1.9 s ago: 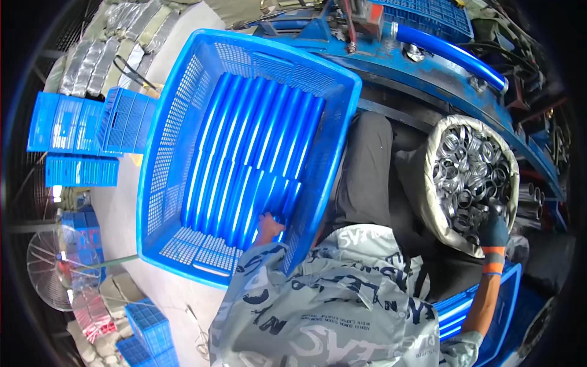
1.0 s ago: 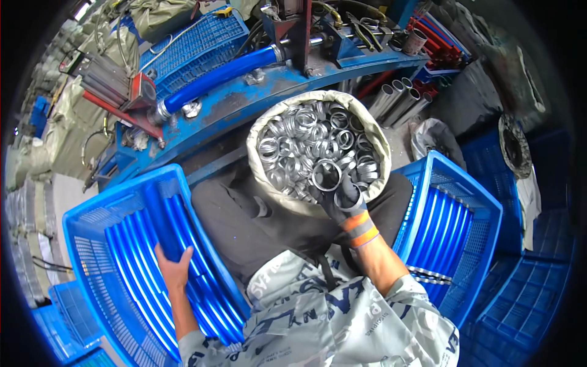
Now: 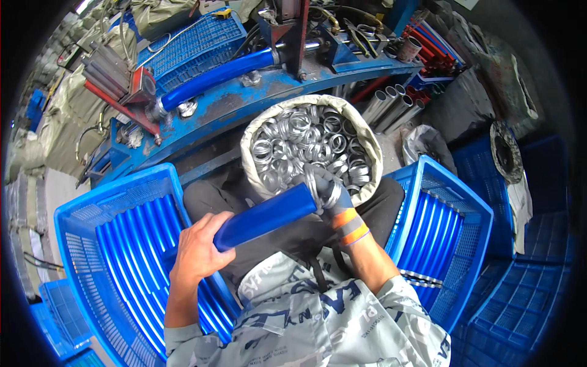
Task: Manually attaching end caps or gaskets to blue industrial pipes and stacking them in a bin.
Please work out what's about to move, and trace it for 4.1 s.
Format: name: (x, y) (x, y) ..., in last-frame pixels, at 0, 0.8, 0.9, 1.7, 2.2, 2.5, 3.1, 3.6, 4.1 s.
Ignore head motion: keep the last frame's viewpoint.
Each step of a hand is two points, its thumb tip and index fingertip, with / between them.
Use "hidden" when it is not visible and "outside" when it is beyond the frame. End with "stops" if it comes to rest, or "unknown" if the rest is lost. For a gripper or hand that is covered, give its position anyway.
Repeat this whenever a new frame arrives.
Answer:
blue pipe: (216, 76) (216, 76) (216, 76) (216, 76) (216, 76) (216, 76) (206, 81) (353, 4) (449, 139)
blue pipe: (246, 227) (244, 231) (243, 231) (197, 217) (218, 211) (216, 204) (159, 193) (215, 118) (213, 76)
silver metal end ring: (312, 193) (315, 197) (312, 199) (82, 204) (126, 232) (127, 225) (115, 248) (140, 150) (155, 111)
silver metal end ring: hidden (338, 218) (333, 220) (329, 179) (310, 186) (305, 180) (188, 128) (292, 68) (274, 44)
left hand: (232, 246)/(232, 217) (228, 253)/(230, 221) (228, 254)/(230, 222) (183, 226)/(180, 196) (196, 220)/(197, 203) (202, 214)/(200, 198) (141, 220)/(155, 199) (202, 127)/(208, 123) (210, 73)/(216, 84)
right hand: (313, 172)/(301, 166) (325, 223)/(309, 174) (314, 229)/(306, 181) (347, 183)/(321, 177) (311, 210)/(309, 162) (308, 197)/(303, 163) (213, 70)/(213, 53) (332, 63)/(343, 34) (425, 179)/(417, 159)

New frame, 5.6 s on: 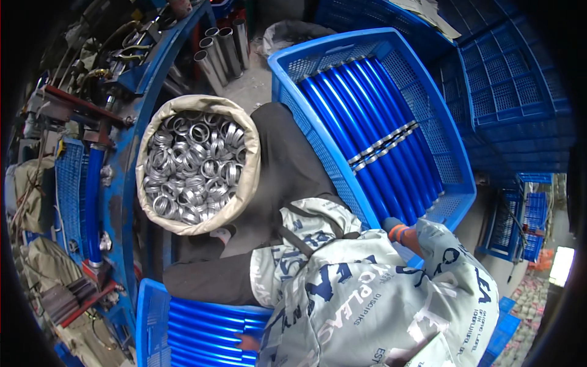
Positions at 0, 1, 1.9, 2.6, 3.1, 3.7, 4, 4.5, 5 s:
blue pipe: hidden (184, 329) (180, 294) (189, 287) (147, 287) (164, 274) (162, 270) (155, 279) (135, 300)
silver metal end ring: hidden hidden (208, 198) (210, 202) (134, 254) (148, 346) (152, 343) (149, 349) (160, 355)
silver metal end ring: hidden hidden hidden hidden hidden (195, 167) (189, 189) (176, 201) (130, 230)
right hand: (375, 235)/(380, 232) (245, 172)/(239, 161) (217, 223)/(182, 184) (215, 215)/(194, 193) (207, 166)/(187, 138) (205, 174)/(179, 139) (190, 192)/(170, 170) (177, 207)/(157, 190) (90, 201)/(79, 186)

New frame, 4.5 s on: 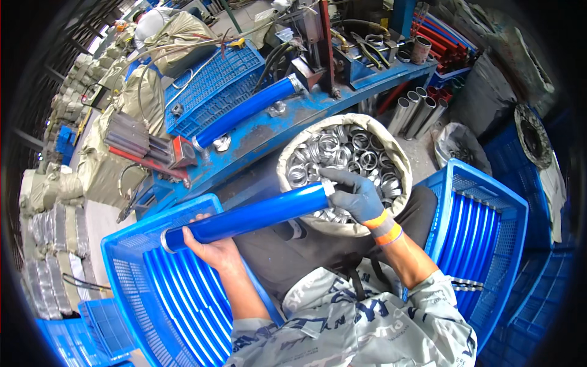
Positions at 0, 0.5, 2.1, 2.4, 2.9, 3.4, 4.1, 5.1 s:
blue pipe: (244, 110) (232, 114) (532, 240) (510, 329) (449, 240) (463, 238) hidden hidden
blue pipe: (248, 217) (208, 209) (212, 103) (246, 110) stops
silver metal end ring: (196, 144) (186, 147) (491, 288) (469, 363) hidden hidden hidden hidden
silver metal end ring: (296, 83) (284, 84) hidden hidden (461, 194) hidden hidden hidden
silver metal end ring: (166, 241) (163, 252) hidden hidden hidden hidden (193, 148) (193, 148)
silver metal end ring: (328, 194) (249, 166) hidden hidden hidden hidden hidden (292, 85)
left hand: (188, 229)/(195, 218) (177, 234)/(188, 219) (211, 110)/(225, 117) (231, 138)/(236, 141) (215, 168)/(212, 164) (227, 268)/(225, 267) (220, 293)/(211, 294) (203, 254)/(190, 240)
right hand: (327, 199)/(320, 172) (248, 115)/(247, 95) (507, 262)/(523, 248) (491, 340)/(503, 337) (439, 255)/(447, 254) (444, 235)/(452, 228) (351, 192)/(353, 177) (340, 179)/(319, 171)

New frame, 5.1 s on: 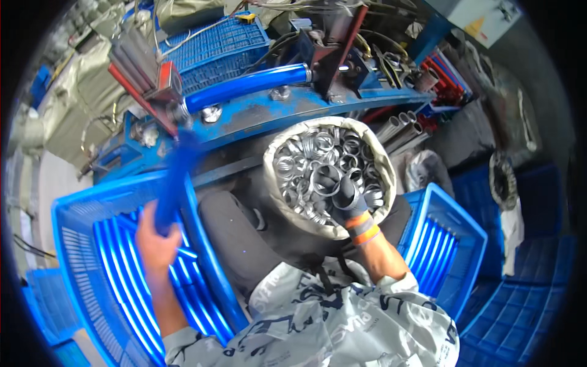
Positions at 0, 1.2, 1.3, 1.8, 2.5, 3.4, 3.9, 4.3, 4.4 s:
blue pipe: (246, 84) (246, 84) (246, 84) (246, 84) (246, 84) (256, 22) (466, 141) (497, 247) (465, 259)
blue pipe: (172, 193) (270, 222) (270, 221) (243, 212) (247, 211) (218, 172) (243, 85) (239, 80) (228, 83)
silver metal end ring: (183, 106) (183, 106) (183, 106) (183, 106) (183, 106) outside (507, 71) (544, 218) hidden
silver metal end ring: (308, 72) (308, 72) (308, 72) (308, 72) (308, 72) (371, 151) (408, 213) hidden hidden
silver metal end ring: (326, 179) (350, 201) (351, 199) (128, 217) (139, 224) (139, 203) (177, 108) hidden hidden
silver metal end ring: hidden (380, 221) (381, 219) (364, 190) (354, 194) (311, 118) (315, 63) hidden hidden
left hand: (173, 229)/(160, 209) (243, 245)/(255, 206) (243, 243)/(255, 205) (213, 218)/(219, 197) (227, 217)/(230, 199) (207, 178)/(212, 169) (242, 75)/(244, 90) (268, 93)/(263, 94) (242, 84)/(247, 88)
right hand: (349, 178)/(326, 165) (354, 220)/(346, 182) (355, 217)/(346, 181) (368, 198)/(346, 191) (342, 212)/(337, 176) (302, 66)/(309, 41) (445, 187)/(437, 163) (462, 270)/(474, 263) (444, 275)/(458, 270)

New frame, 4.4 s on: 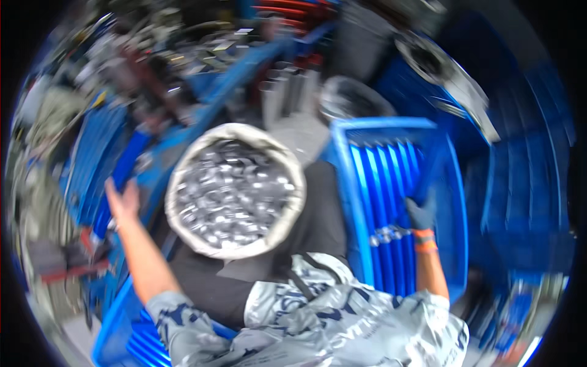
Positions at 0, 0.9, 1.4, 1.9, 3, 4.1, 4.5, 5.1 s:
blue pipe: (427, 174) (377, 192) hidden hidden hidden hidden hidden hidden
blue pipe: (119, 182) (132, 170) (132, 170) (132, 170) (132, 170) (132, 170) (132, 170) (88, 174)
blue pipe: hidden hidden (163, 330) (161, 353) (202, 284) (178, 287) (155, 294) (144, 290)
silver metal end ring: hidden hidden (106, 224) (106, 224) (106, 224) (106, 224) (106, 224) (44, 200)
silver metal end ring: hidden hidden hidden hidden (159, 126) (159, 126) (159, 126) (279, 162)
silver metal end ring: hidden hidden hidden hidden (239, 228) (135, 335) (144, 344) (129, 339)
silver metal end ring: hidden hidden hidden hidden hidden (248, 217) (182, 234) (181, 225)
left hand: (130, 173)/(136, 171) (189, 277)/(185, 271) (188, 320)/(187, 330) (179, 348)/(181, 345) (207, 294)/(191, 270) (181, 288)/(177, 273) (156, 309)/(158, 286) (153, 293)/(154, 279)
right hand: (413, 204)/(427, 189) (360, 173)/(364, 156) (250, 204)/(242, 185) (257, 198)/(257, 194) (260, 227)/(243, 197) (252, 239)/(235, 206) (150, 188)/(145, 160) (130, 172)/(109, 141)

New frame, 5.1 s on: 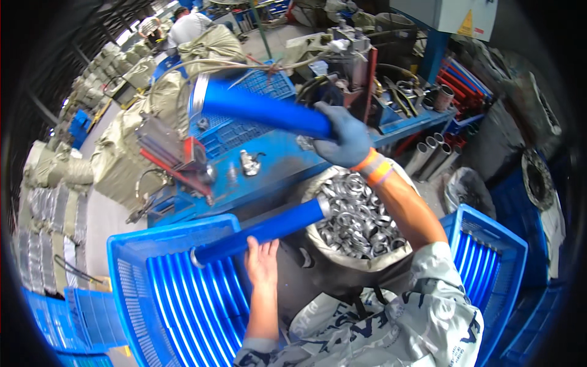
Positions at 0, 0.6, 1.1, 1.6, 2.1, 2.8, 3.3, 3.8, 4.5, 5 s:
blue pipe: (271, 112) (522, 225) (488, 296) (476, 272) hidden hidden hidden hidden hidden hidden
blue pipe: (261, 232) (287, 139) (296, 136) (287, 139) stops
blue pipe: hidden hidden hidden hidden hidden (201, 286) (306, 252) (310, 264) (279, 264) (294, 261)
silver metal end ring: (200, 95) (556, 162) (509, 247) hidden hidden hidden hidden hidden hidden hidden
silver metal end ring: (423, 207) (472, 286) hidden hidden hidden hidden hidden hidden hidden hidden
silver metal end ring: (195, 258) (231, 162) (243, 160) (239, 161) stops
silver metal end ring: (324, 206) (337, 120) (327, 116) hidden hidden hidden (350, 130) stops
silver metal end ring: hidden hidden hidden hidden hidden hidden (377, 233) (373, 241) (190, 262) (220, 273)
left hand: (250, 240)/(256, 230) (282, 133)/(286, 139) (278, 148)/(279, 153) (223, 282)/(221, 286) (242, 310)/(231, 313) (236, 304)/(221, 308) (285, 269)/(283, 242) (297, 280)/(303, 251) (263, 266)/(262, 249) (271, 266)/(278, 253)
right hand: (321, 140)/(321, 105) (498, 267)/(509, 252) (476, 305)/(494, 300) (478, 246)/(482, 239) (362, 230)/(364, 215) (394, 222)/(391, 213) (387, 244)/(373, 214) (375, 257)/(372, 223) (367, 244)/(369, 239) (386, 227)/(380, 233)

